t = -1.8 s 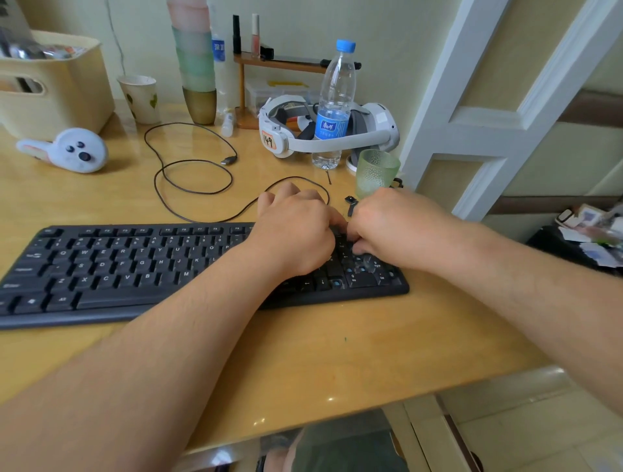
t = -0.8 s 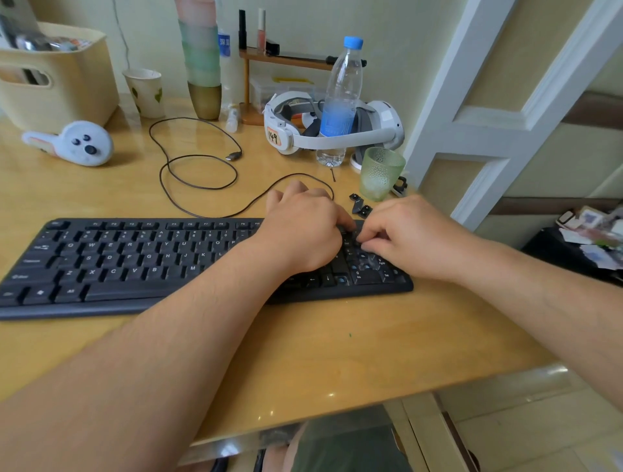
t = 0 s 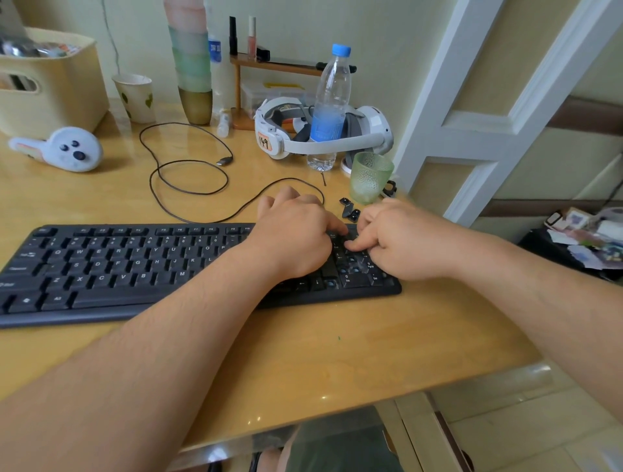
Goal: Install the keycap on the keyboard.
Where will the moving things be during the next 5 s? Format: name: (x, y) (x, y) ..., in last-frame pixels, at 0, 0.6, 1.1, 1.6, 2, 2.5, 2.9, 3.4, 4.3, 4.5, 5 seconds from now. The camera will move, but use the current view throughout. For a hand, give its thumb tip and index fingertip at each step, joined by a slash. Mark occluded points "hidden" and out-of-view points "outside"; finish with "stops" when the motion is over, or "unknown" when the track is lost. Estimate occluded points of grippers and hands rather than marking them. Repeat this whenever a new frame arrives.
black keycap: hidden hidden hidden (365, 234) (359, 246) (359, 242) (362, 221) hidden hidden hidden hidden
left hand: (316, 230)/(355, 224) (312, 231)/(345, 227) (316, 231)/(353, 226) (363, 243)/(360, 240) (360, 249)/(354, 252) (355, 247)/(341, 252) (372, 229)/(347, 226) (342, 216)/(347, 217) (329, 233)/(348, 237) (335, 235)/(353, 236) (336, 249)/(349, 241)
right hand: (369, 242)/(338, 248) (342, 249)/(346, 244) (364, 232)/(363, 238) (375, 233)/(374, 240) (366, 255)/(358, 244) (363, 250)/(355, 236) (354, 232)/(354, 211) (355, 252)/(360, 236) (352, 225)/(355, 207) (354, 234)/(357, 217) (353, 237)/(355, 220)

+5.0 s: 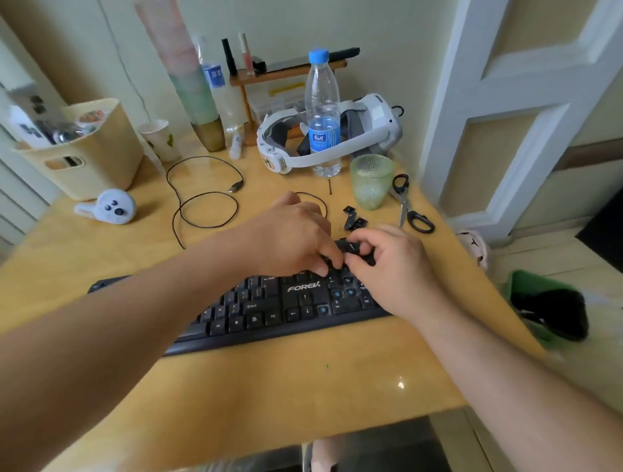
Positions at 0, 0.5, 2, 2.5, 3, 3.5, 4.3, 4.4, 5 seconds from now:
left hand: (329, 272)/(343, 262) (326, 264)/(324, 257) (312, 246)/(344, 240) (309, 247)/(343, 241) (309, 247)/(344, 241) (311, 246)/(343, 241) (316, 252)/(349, 242) (324, 259)/(358, 252) (331, 273)/(368, 275)
right hand: (347, 257)/(348, 239) (350, 249)/(352, 233) (344, 267)/(338, 264) (348, 267)/(338, 272) (350, 264)/(337, 271) (351, 262)/(338, 270) (373, 278)/(344, 282) (378, 287)/(351, 288) (350, 283)/(354, 279)

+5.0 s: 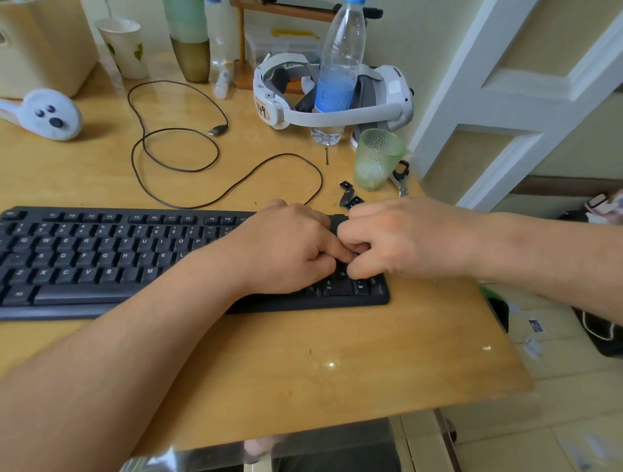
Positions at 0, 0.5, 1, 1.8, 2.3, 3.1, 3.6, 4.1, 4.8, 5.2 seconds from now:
black keycap: hidden hidden hidden (363, 242) (353, 239) (349, 244) (350, 231) hidden hidden hidden
black keycap: hidden hidden hidden hidden (333, 233) (337, 234) (334, 226) (313, 210) (315, 216) (317, 219)
left hand: (332, 250)/(367, 259) (323, 237)/(355, 243) (320, 242)/(349, 253) (340, 247)/(345, 234) (344, 249)/(347, 233) (355, 262)/(348, 227) (350, 248)/(345, 219) (334, 225)/(330, 199) (337, 230)/(333, 204) (336, 233)/(333, 208)
right hand: (349, 265)/(351, 260) (357, 266)/(368, 253) (345, 271)/(365, 257) (368, 242)/(361, 231) (360, 239)/(354, 227) (352, 256)/(350, 239) (357, 234)/(355, 224) (344, 244)/(347, 244) (352, 246)/(354, 245) (345, 245)/(356, 249)

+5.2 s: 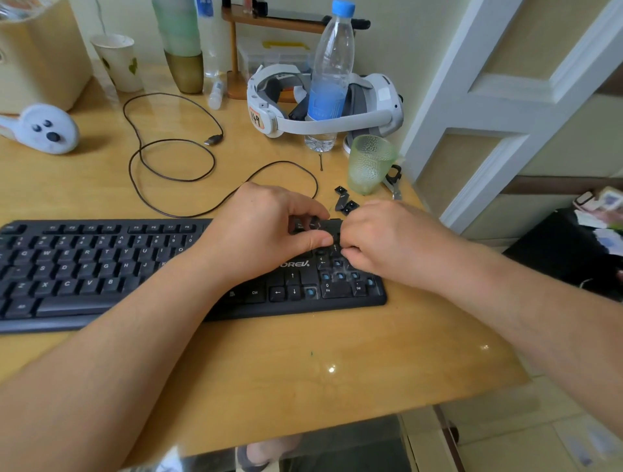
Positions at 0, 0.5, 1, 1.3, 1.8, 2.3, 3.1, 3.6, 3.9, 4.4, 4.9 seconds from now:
black keycap: (313, 224) (307, 226) hidden hidden hidden (318, 231) (329, 254) (336, 269) (328, 271) hidden hidden
left hand: (333, 236)/(329, 212) (325, 239)/(329, 216) (319, 237)/(327, 213) (319, 237)/(327, 213) (317, 233)/(328, 211) (322, 248)/(323, 224) (335, 240)/(340, 223) (311, 223)/(322, 204) (318, 253)/(331, 219) (322, 266)/(338, 215) (324, 274)/(339, 216)
right hand: (341, 248)/(353, 252) (354, 250)/(357, 254) (346, 250)/(352, 251) (358, 256)/(349, 256) (386, 240)/(351, 232) (374, 242)/(346, 231) (333, 245)/(330, 228) (333, 274)/(322, 261) (326, 278)/(320, 264) (325, 270)/(324, 272) (326, 271)/(329, 274)

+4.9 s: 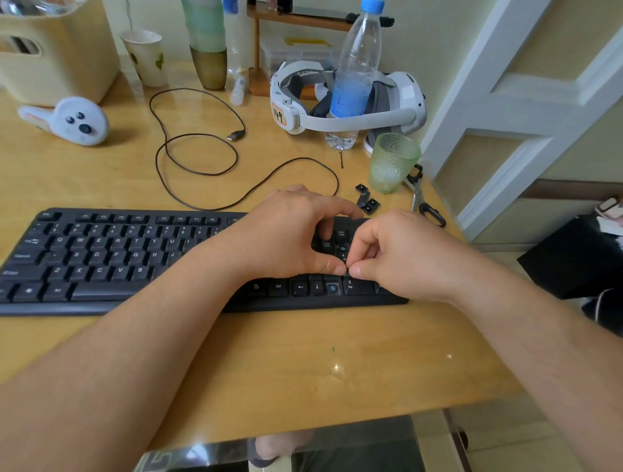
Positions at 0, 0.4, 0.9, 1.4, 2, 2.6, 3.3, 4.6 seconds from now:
black keycap: (372, 205) (372, 205) hidden hidden hidden hidden (371, 206) (355, 192)
left hand: (347, 270)/(364, 213) (346, 272)/(364, 213) (342, 262)/(362, 200) (348, 263)/(365, 201) (347, 260)/(368, 197) (352, 251)/(338, 232) (352, 235)/(337, 221) (353, 200)/(356, 186)
right hand: (348, 268)/(352, 271) (348, 272)/(360, 269) (347, 269)/(358, 270) (348, 271)/(360, 272) (348, 271)/(358, 271) (351, 262)/(368, 255) (382, 203)/(368, 189) (357, 195)/(338, 190)

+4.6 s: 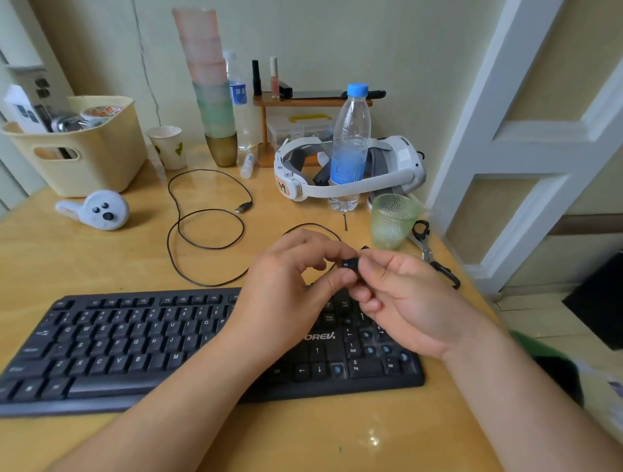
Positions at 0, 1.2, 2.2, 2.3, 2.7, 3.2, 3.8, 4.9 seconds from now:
black keycap: (351, 265) (369, 285) hidden hidden hidden hidden hidden hidden
black keycap: hidden hidden (364, 284) (364, 284) (364, 284) (364, 284) (364, 284) (361, 270)
left hand: (350, 274)/(351, 259) (340, 291)/(347, 250) (336, 297)/(354, 272) (337, 297)/(356, 272) (335, 299)/(356, 272) (335, 301)/(355, 273) (333, 297)/(356, 282) (341, 289)/(353, 275)
right hand: (353, 268)/(334, 263) (372, 297)/(369, 284) (367, 332)/(371, 331) (364, 330)/(376, 338) (365, 326)/(362, 328) (369, 330)/(367, 334) (362, 328)/(381, 330) (364, 267)/(352, 262)

